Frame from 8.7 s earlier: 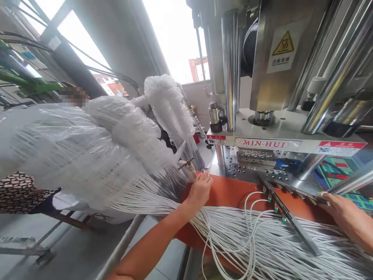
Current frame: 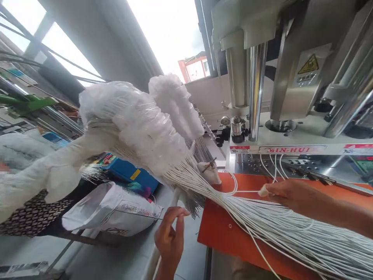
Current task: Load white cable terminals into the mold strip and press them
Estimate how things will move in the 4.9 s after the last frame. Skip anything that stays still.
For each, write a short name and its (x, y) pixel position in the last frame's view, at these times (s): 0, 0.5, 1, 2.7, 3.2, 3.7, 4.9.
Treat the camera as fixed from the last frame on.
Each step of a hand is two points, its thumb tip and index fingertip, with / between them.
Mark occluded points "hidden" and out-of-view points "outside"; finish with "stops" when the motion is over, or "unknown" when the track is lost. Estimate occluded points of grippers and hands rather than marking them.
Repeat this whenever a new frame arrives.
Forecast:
small bunch of white cables: hidden hidden hidden (313, 205) (303, 206) (305, 208) (283, 200)
left hand: (181, 217)/(181, 210) (346, 266)/(327, 225) (279, 216)/(268, 207) (320, 227)/(288, 196) (297, 218)/(284, 210) (265, 216)/(268, 219) (297, 202)/(292, 214)

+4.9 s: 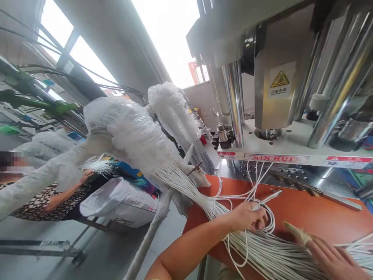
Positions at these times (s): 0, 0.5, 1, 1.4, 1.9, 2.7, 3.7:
dark metal mold strip: (318, 191) (318, 191) (318, 191) (318, 191) (318, 191) (318, 191) (300, 185)
small bunch of white cables: (261, 207) (234, 199) (269, 206) (277, 210) (292, 218) (308, 224) (280, 213)
left hand: (273, 211)/(268, 222) (246, 200)/(242, 209) (278, 208)/(278, 227) (302, 219)/(292, 228) (319, 224)/(310, 231) (348, 237)/(332, 239) (298, 209)/(288, 206)
right hand: (309, 256)/(299, 233) (247, 242)/(248, 235) (312, 201)/(293, 192) (300, 208)/(304, 218) (325, 195)/(300, 176) unknown

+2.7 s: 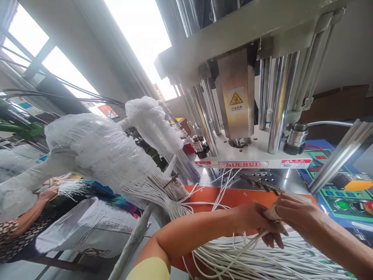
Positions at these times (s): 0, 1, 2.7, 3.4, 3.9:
dark metal mold strip: (271, 187) (270, 188) (258, 194) (260, 196) (258, 194)
small bunch of white cables: (265, 226) (249, 219) (252, 221) (243, 215) (241, 213)
left hand: (290, 233)/(284, 237) (262, 213)/(256, 210) (268, 211)/(259, 212) (251, 199)/(250, 198) (251, 204)/(251, 201)

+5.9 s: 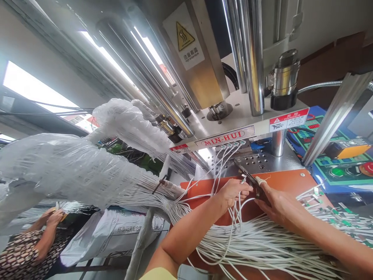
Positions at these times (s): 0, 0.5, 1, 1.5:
left hand: (259, 189)/(246, 190) (241, 176)/(241, 183) (246, 184)/(244, 189) (247, 185)/(244, 189)

